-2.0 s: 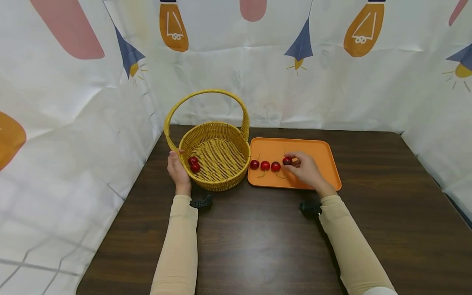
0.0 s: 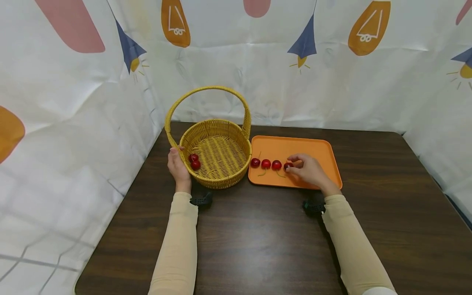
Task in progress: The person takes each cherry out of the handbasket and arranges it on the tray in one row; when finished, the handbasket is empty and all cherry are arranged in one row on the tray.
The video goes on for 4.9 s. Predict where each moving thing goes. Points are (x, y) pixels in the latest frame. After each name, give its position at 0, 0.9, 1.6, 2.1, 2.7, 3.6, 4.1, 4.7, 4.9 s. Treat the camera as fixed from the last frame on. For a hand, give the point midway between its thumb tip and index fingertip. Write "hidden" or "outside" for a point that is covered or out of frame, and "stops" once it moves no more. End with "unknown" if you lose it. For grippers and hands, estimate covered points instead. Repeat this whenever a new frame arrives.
red cherry: (195, 165) (195, 165) (195, 165) (195, 165) (196, 166) (199, 162) (214, 162) (251, 162) (262, 161)
right hand: (281, 166) (267, 157) (218, 156) (193, 162) (188, 169) (189, 165) (203, 163) (241, 164) (252, 162)

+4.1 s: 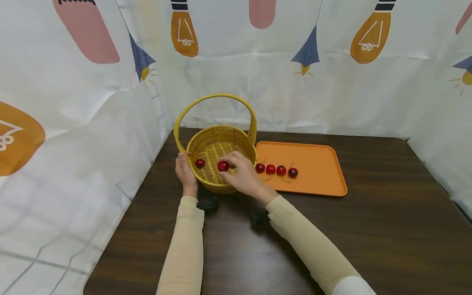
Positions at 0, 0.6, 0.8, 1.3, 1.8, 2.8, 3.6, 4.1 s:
red cherry: (223, 166) (259, 166) (270, 165) (289, 161) (305, 164) (302, 171) stops
right hand: (211, 168) (249, 168) (260, 167) (281, 161) (297, 164) (296, 172) (296, 172) (300, 164)

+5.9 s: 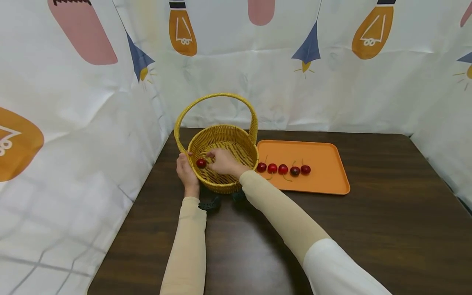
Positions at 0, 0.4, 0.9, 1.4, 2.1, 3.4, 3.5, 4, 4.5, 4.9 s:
red cherry: (201, 163) (201, 163) (201, 163) (202, 169) (200, 167) (276, 163) (281, 166) (302, 164) (322, 165) (321, 170)
right hand: (199, 161) (196, 167) (195, 167) (195, 170) (191, 168) (267, 165) (272, 167) (295, 166) (315, 165) (315, 171)

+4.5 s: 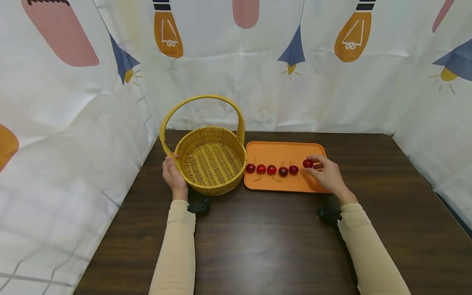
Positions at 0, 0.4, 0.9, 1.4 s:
red cherry: (308, 163) (307, 168) (306, 171) (309, 177)
right hand: (302, 164) (302, 170) (302, 172) (304, 177)

